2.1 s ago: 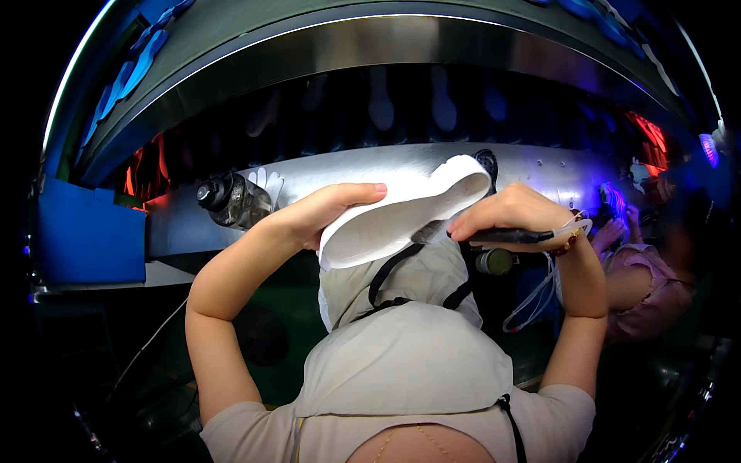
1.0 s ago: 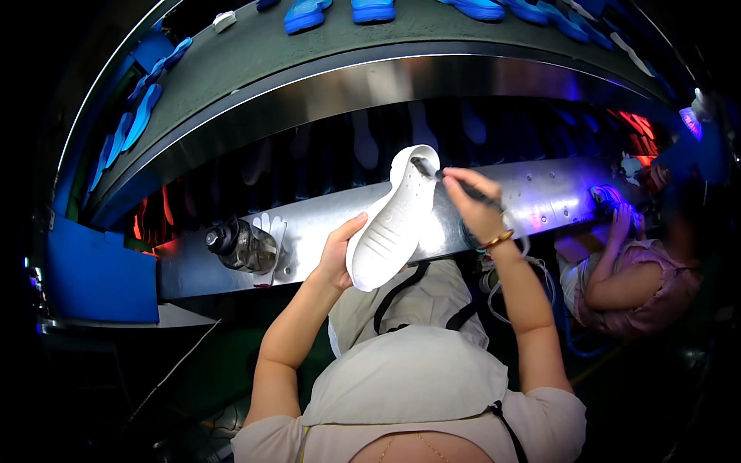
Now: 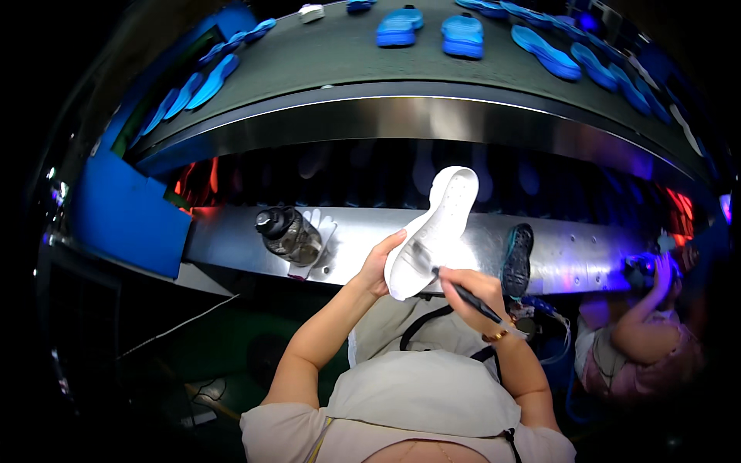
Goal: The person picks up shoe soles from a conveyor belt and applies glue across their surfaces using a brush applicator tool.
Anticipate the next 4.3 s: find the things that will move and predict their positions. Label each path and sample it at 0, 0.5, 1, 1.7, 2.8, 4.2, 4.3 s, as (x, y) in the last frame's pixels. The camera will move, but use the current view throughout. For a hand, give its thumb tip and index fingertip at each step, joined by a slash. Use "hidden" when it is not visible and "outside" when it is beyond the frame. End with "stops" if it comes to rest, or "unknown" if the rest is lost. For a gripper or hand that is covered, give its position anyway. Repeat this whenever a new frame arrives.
black-handled glue brush: (461, 293) (519, 265) (528, 272) (515, 253) (470, 280) (494, 298) (493, 300)
white shoe sole: (433, 233) (257, 52) (247, 68) stops
blue shoe sole: (399, 28) (399, 28) (391, 26) (403, 247) (420, 256) (398, 223) (398, 223)
left hand: (402, 232)/(429, 233) (248, 92)/(274, 67) (399, 49)/(379, 35) (375, 241)/(421, 235) (378, 237)/(434, 239) (339, 221)/(412, 198) (337, 221)/(410, 198)
right hand: (452, 281)/(451, 272) (531, 263)/(519, 258) (543, 268)/(532, 262) (515, 259)/(511, 241) (465, 284)/(459, 273) (485, 303)/(480, 289) (490, 308)/(484, 294)

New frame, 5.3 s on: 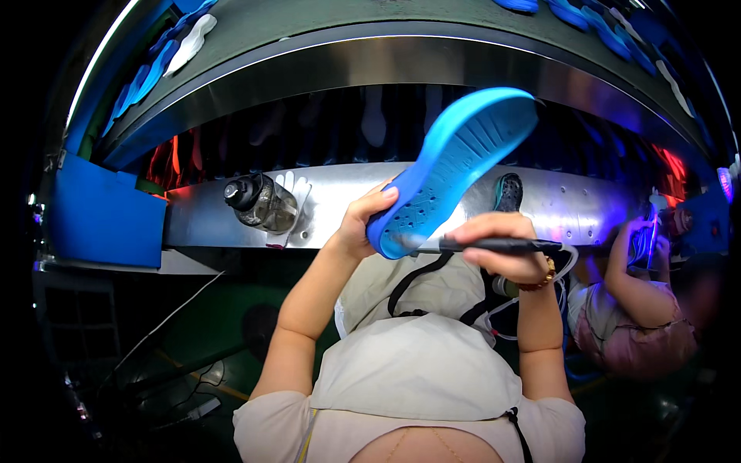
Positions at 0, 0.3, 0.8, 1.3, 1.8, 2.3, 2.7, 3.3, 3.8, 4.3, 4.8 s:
black-handled glue brush: (477, 245) (490, 262) (502, 270) (501, 228) (468, 228) (456, 251) (466, 276) (467, 262) (472, 259) (482, 282) (498, 257)
blue shoe sole: (452, 169) (457, 211) (435, 225) (426, 210) (412, 231) (401, 211) (373, 186) (406, 148) (424, 143) (461, 217) (457, 224)
left hand: (385, 185)/(423, 174) (411, 201)/(437, 210) (395, 214)/(418, 216) (359, 196)/(397, 200) (363, 183)/(430, 186) (332, 170)/(408, 155) (294, 160)/(373, 138) (364, 177)/(405, 159) (365, 160)/(410, 150) (428, 189)/(449, 201) (431, 190)/(448, 207)
right hand: (467, 258)/(458, 242) (477, 280)/(466, 267) (489, 284)/(475, 270) (490, 243)/(486, 228) (453, 230)/(448, 218) (444, 256)/(443, 239) (455, 287)/(449, 272) (453, 271)/(452, 257) (463, 269)/(460, 253) (465, 293)/(453, 282) (491, 270)/(480, 260)

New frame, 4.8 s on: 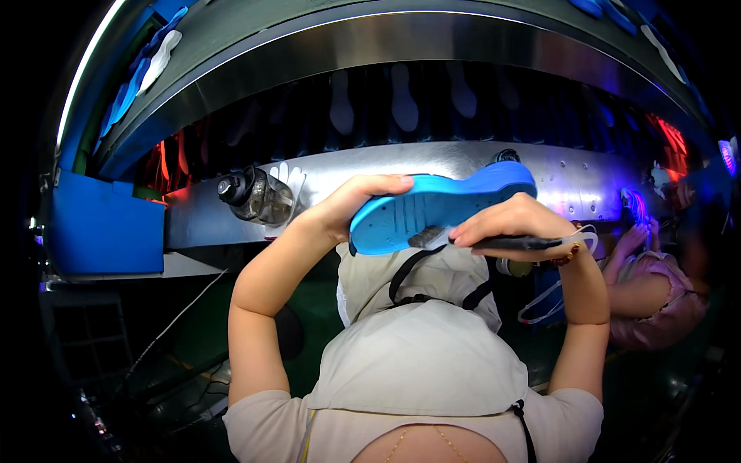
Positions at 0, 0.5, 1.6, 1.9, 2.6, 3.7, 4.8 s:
black-handled glue brush: (486, 241) (505, 234) (487, 156) (505, 204) (516, 202) (470, 166) (466, 220)
blue shoe sole: (440, 208) (421, 178) (421, 169) (308, 73) (196, 24) stops
blue shoe sole: outside outside outside outside outside (417, 194) (417, 193)
left hand: (411, 174)/(433, 190) (367, 164)/(404, 166) (382, 166)/(412, 165) (240, 109)/(301, 82) outside (363, 172)/(435, 171) (366, 167)/(423, 160)
right hand: (480, 254)/(467, 245) (496, 255)/(484, 233) (480, 149)/(480, 138) (516, 208)/(503, 199) (524, 202)/(514, 188) (475, 169)/(466, 155) (450, 235)/(441, 219)

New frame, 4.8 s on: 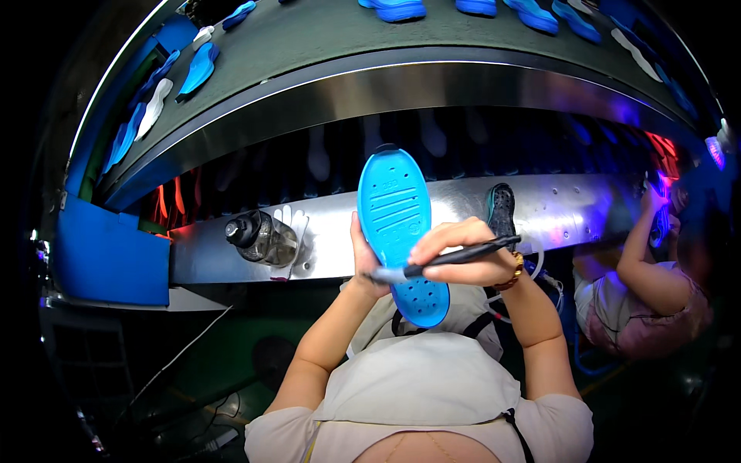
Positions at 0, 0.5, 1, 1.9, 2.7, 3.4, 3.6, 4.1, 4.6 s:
black-handled glue brush: (446, 259) (448, 256) (470, 255) (459, 272) (497, 265) (500, 270) (471, 238) (467, 252) (466, 287)
blue shoe sole: (402, 235) (372, 212) (352, 197) (435, 206) (421, 243) (370, 222) (403, 242) (379, 227) (365, 210)
left hand: (353, 212)/(408, 201) (315, 211)/(392, 187) (288, 202)/(367, 169) (393, 217)/(423, 213) (376, 230)/(406, 236) (307, 202)/(355, 192) (344, 199)/(410, 188) (309, 198)/(375, 173) (288, 184)/(360, 156)
right hand: (431, 275)/(422, 261) (439, 265)/(431, 250) (462, 270)/(456, 252) (446, 285)/(435, 271) (484, 279)/(470, 269) (504, 285)/(496, 266) (456, 246)/(449, 232) (453, 264)/(445, 249) (457, 304)/(447, 290)

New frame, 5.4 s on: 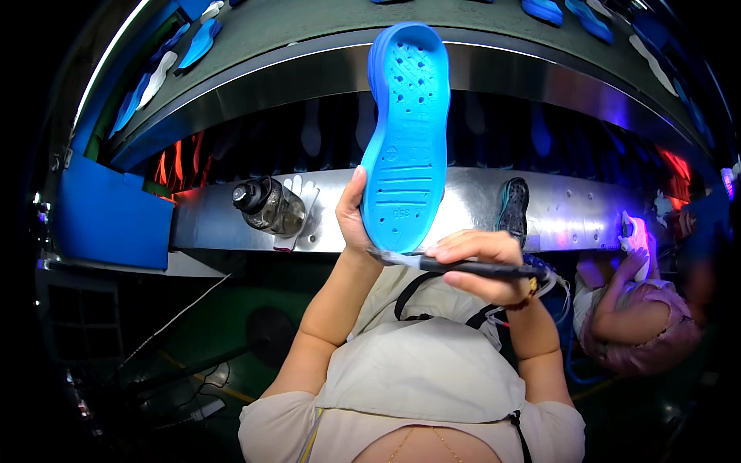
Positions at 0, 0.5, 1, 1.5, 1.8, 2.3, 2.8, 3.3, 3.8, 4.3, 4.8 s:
black-handled glue brush: (461, 267) (466, 282) (495, 267) (522, 258) (510, 237) (501, 211) (515, 220) (502, 217) (509, 219) (492, 189) (472, 272)
blue shoe sole: (406, 139) (435, 148) (465, 229) (447, 222) (440, 209) (432, 181) (230, 28) stops
blue shoe sole: hidden hidden hidden hidden outside outside outside outside (353, 100) (433, 216) (413, 212)
left hand: (354, 166)/(408, 150) (380, 153)/(427, 152) (439, 202)/(454, 217) (413, 199)/(420, 208) (404, 193)/(417, 199) (387, 180)/(421, 180) (273, 22)/(302, 28) (378, 7)/outside (316, 157)/(344, 138) (388, 191)/(451, 195) (372, 190)/(431, 191)
right hand: (448, 275)/(441, 258) (450, 294)/(445, 281) (487, 274)/(477, 266) (507, 260)/(496, 252) (495, 254)/(486, 235) (484, 211)/(484, 199) (508, 218)/(504, 210) (493, 213)/(485, 205) (498, 225)/(500, 206) (483, 188)/(479, 176) (460, 261)/(455, 249)

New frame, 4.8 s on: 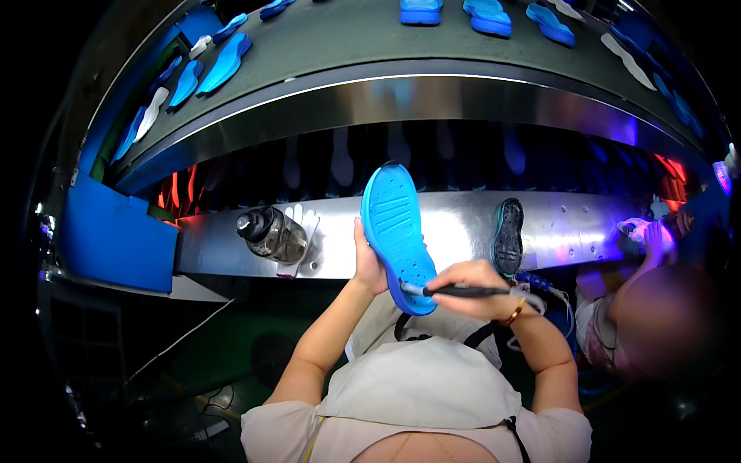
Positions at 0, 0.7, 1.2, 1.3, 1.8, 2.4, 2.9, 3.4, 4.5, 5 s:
black-handled glue brush: (456, 292) (463, 261) (468, 285) (472, 273) (469, 276) (477, 286) (480, 290) (496, 274) (456, 278) (460, 300)
blue shoe sole: (397, 237) (408, 230) (378, 209) (379, 204) (369, 191) (449, 194) (451, 242) (427, 244) (404, 232) (390, 223)
left hand: (355, 218)/(413, 216) (356, 209)/(423, 206) (319, 204)/(392, 182) (316, 201)/(390, 177) (301, 190)/(382, 161) (387, 216)/(422, 197) (414, 237)/(440, 235) (375, 225)/(406, 232) (358, 199)/(414, 196) (337, 191)/(399, 182)
right hand: (443, 282)/(437, 270) (455, 269)/(444, 255) (452, 296)/(446, 283) (456, 290)/(449, 275) (458, 286)/(450, 271) (466, 293)/(455, 278) (466, 303)/(453, 290) (484, 291)/(472, 280) (440, 275)/(436, 264) (448, 302)/(440, 287)

